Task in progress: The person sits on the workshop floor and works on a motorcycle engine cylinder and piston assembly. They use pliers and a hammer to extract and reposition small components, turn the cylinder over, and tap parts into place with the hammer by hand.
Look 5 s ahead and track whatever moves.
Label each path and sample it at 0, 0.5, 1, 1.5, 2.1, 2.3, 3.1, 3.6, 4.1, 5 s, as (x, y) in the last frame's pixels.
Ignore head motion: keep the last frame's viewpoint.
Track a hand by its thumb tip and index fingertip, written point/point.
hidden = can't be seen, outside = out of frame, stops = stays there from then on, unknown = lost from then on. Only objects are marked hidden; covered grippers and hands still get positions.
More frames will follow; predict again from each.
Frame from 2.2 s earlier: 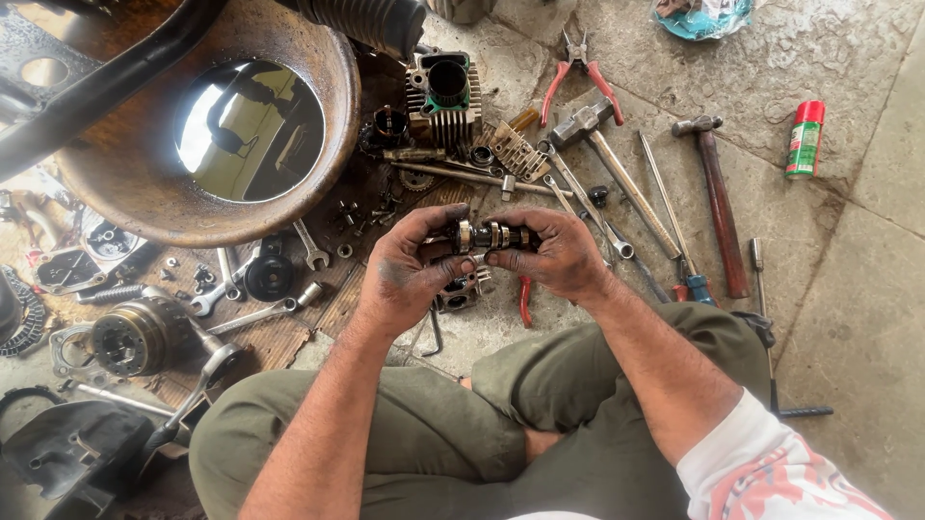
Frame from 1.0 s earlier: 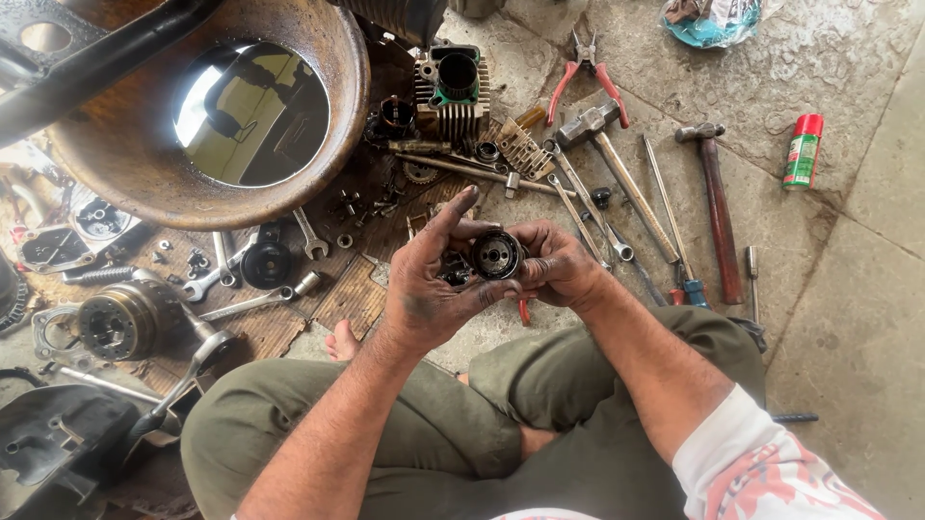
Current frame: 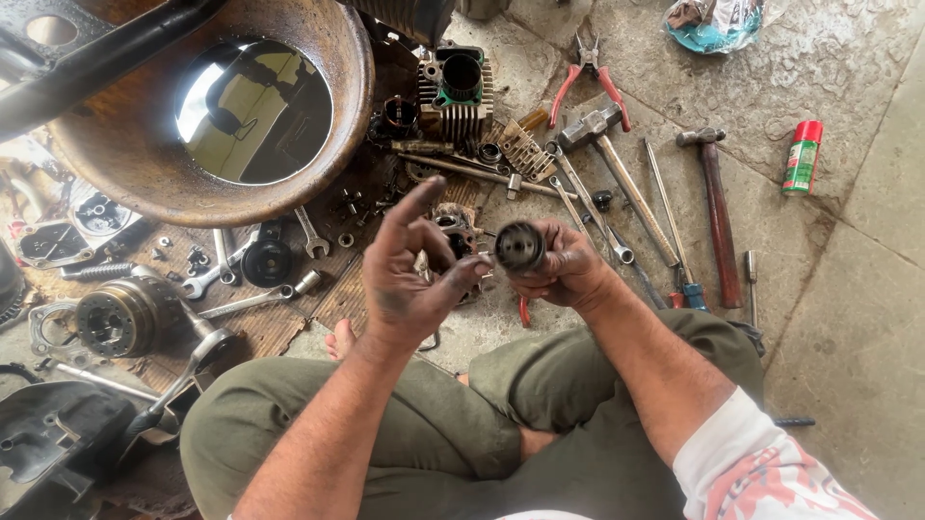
camshaft with bearings: (520, 248) (499, 253) (499, 250) (498, 249) (473, 232) (471, 232) (473, 230) (360, 189) (362, 181) (362, 169)
left hand: (492, 269)/(447, 185) (506, 285)/(475, 187) (505, 282)/(472, 188) (505, 276)/(475, 187) (462, 237)/(462, 220) (454, 231)/(455, 216) (459, 232)/(454, 213) (349, 198)/(326, 210) (348, 180)/(337, 185) (468, 249)/(461, 219)
right hand: (549, 261)/(520, 254) (530, 263)/(499, 252) (531, 261)/(502, 249) (532, 260)/(498, 247) (494, 259)/(492, 216) (490, 259)/(492, 221) (494, 254)/(493, 219) (522, 211)/(518, 201) (526, 201)/(519, 198) (486, 226)/(476, 217)

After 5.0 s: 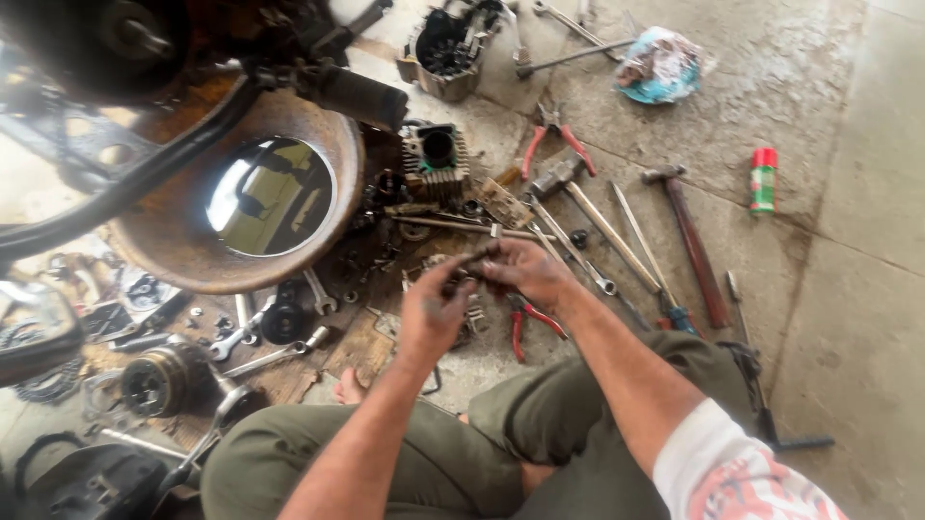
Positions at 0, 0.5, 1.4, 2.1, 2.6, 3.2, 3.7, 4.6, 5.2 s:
metal cylinder head: (460, 300) (460, 300) (448, 295) (442, 283) (437, 288) (441, 287) (437, 291) (468, 267) (450, 281)
thin black hose: (517, 286) (517, 286) (487, 277) (505, 321) (505, 321) (490, 312) (504, 292) (485, 348) (507, 350)
left hand: (470, 288)/(462, 262) (376, 249)/(361, 235) (436, 305)/(401, 302) (415, 288)/(412, 249) (414, 284)/(409, 247) (460, 328)/(423, 239) (441, 310)/(415, 256) (432, 310)/(461, 257) (424, 320)/(446, 260)
right hand: (485, 267)/(476, 260) (500, 252)/(495, 249) (492, 288)/(496, 285) (526, 255)/(533, 249) (525, 259)/(530, 253) (503, 325)/(506, 313) (506, 305)/(513, 304) (498, 381)/(498, 374) (522, 354)/(521, 351)

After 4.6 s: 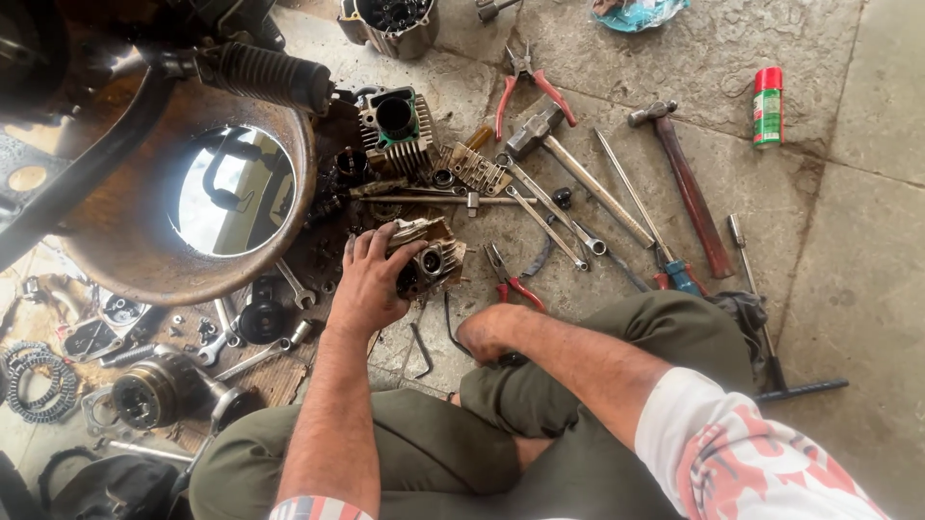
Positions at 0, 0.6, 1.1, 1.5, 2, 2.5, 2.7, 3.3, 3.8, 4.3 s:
metal cylinder head: (422, 257) (412, 270) (410, 269) (427, 266) (415, 262) (434, 267) (386, 266) (420, 266) stops
red-handled long-nose pliers: (507, 283) (501, 282) (475, 282) (505, 275) stops
thin black hose: (457, 338) (478, 343) stops
long steel socket: (379, 186) (379, 186) (379, 186) (379, 186) (379, 186) (379, 186) hidden hidden hidden (406, 175)
left hand: (399, 303)/(421, 241) (392, 313)/(406, 246) (396, 310)/(406, 246) (426, 302)/(419, 248) (430, 300)/(423, 243) (419, 290)/(399, 240) (449, 299)/(443, 257) (368, 228)/(368, 214) (398, 179)/(397, 177) (392, 178)/(395, 170)
right hand: (484, 362)/(485, 354) (512, 327)/(512, 323) (495, 295)/(506, 298) (503, 254)/(510, 241) (589, 151)/(591, 143) (609, 142)/(608, 144) (576, 140)/(575, 139) (572, 157)/(575, 152) (552, 171)/(554, 166) (555, 163)/(555, 160)

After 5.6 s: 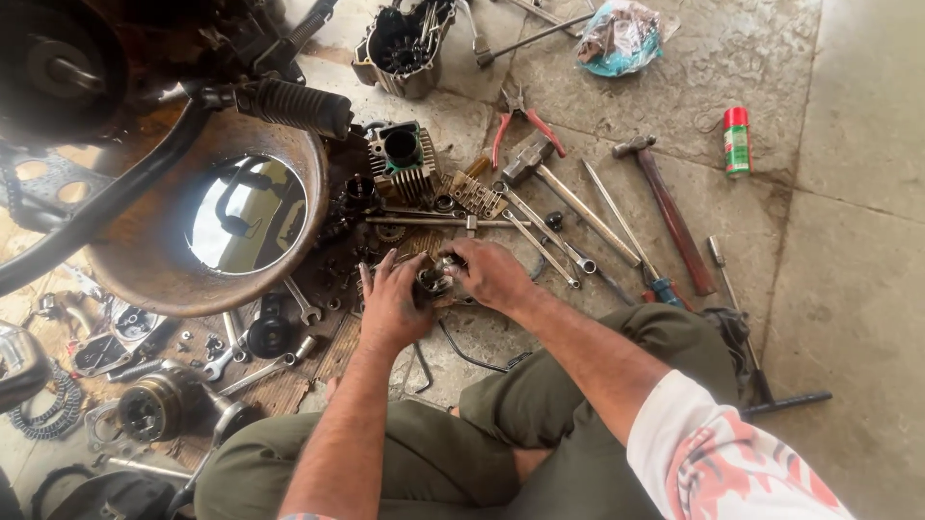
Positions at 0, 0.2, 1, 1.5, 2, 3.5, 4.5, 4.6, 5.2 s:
metal cylinder head: (412, 286) (415, 285) (392, 287) stops
small sledgehammer with pale handle: (558, 188) (558, 188) (558, 188) (558, 188) (558, 188) (552, 170) (507, 244) (515, 237) (516, 236)
left hand: (425, 301)/(420, 254) (446, 294)/(437, 252) (453, 277)/(452, 266) (462, 273)/(456, 267) (470, 271)/(465, 242) (471, 258)/(458, 274) (468, 261)/(463, 266) (473, 256)/(460, 270) (469, 257)/(453, 273)
right hand: (446, 270)/(446, 254) (447, 267)/(450, 254) (452, 277)/(448, 261) (433, 215)/(435, 199) (413, 229)/(426, 197) (539, 209)/(558, 219) (521, 273)/(524, 276) (525, 266)/(526, 261) (525, 262)/(525, 259)

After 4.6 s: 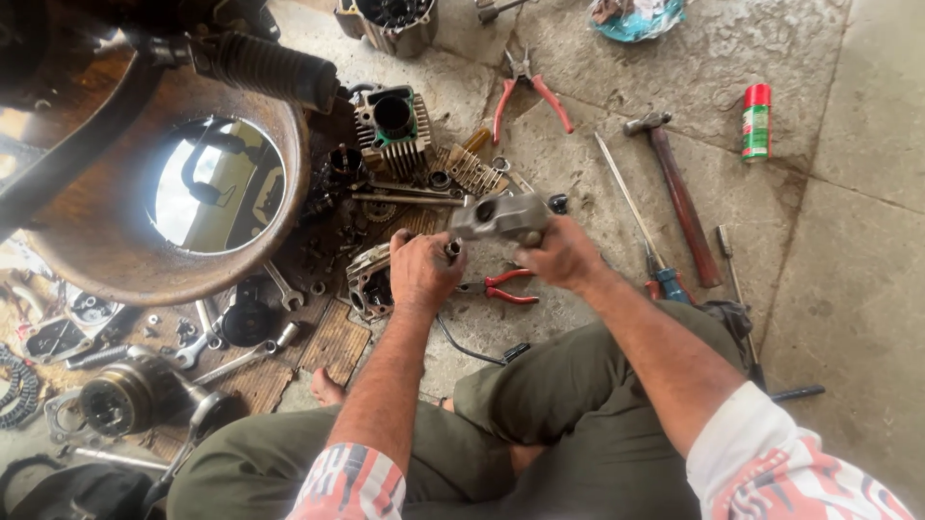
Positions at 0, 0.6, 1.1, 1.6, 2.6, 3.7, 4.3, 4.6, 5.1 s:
small sledgehammer with pale handle: (513, 225) (514, 223) (502, 226) (496, 233) (515, 233) (518, 222) (510, 231) (484, 246) (519, 236)
left hand: (465, 244)/(451, 259) (461, 245)/(444, 262) (458, 247)/(441, 262) (456, 252)/(450, 258) (458, 247)/(441, 260) (456, 253)/(441, 261) stops
right hand: (522, 256)/(522, 250) (522, 251)/(522, 248) (517, 256)/(516, 254) (508, 263)/(514, 262) (507, 251)/(499, 234) (523, 252)/(512, 230) (516, 254)/(516, 244) (498, 274)/(509, 281) (510, 249)/(503, 237)

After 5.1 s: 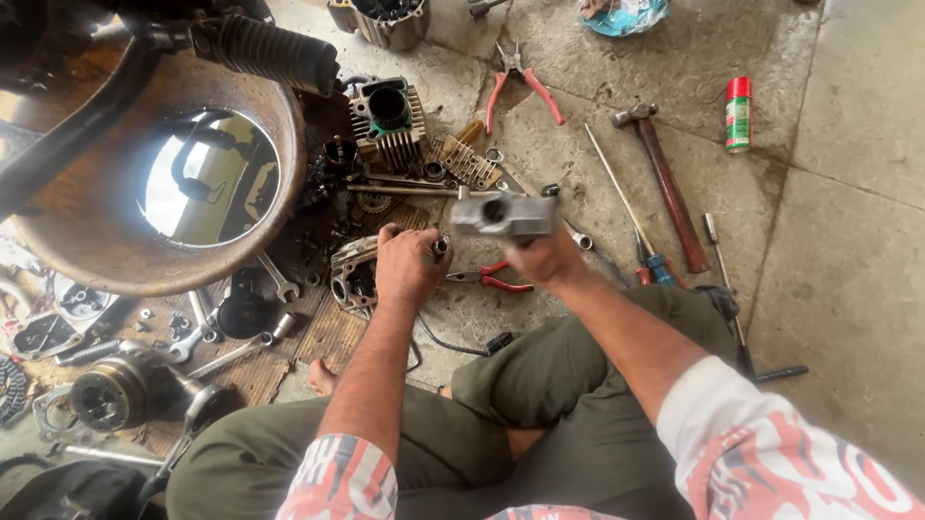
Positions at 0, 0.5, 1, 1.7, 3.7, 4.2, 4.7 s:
small sledgehammer with pale handle: (512, 224) (515, 201) (673, 125) (590, 174) (561, 146) stops
long steel socket: (439, 247) (434, 248) (436, 247) (403, 227) hidden hidden hidden
left hand: (449, 247)/(436, 252) (445, 247)/(430, 252) (450, 242)/(432, 250) (433, 211)/(432, 232) unknown
right hand: (502, 238)/(495, 228) (518, 229)/(528, 230) (645, 168)/(647, 182) (564, 177)/(566, 185) (705, 276)/(707, 274) (706, 278)/(711, 276) (699, 292)/(718, 287)

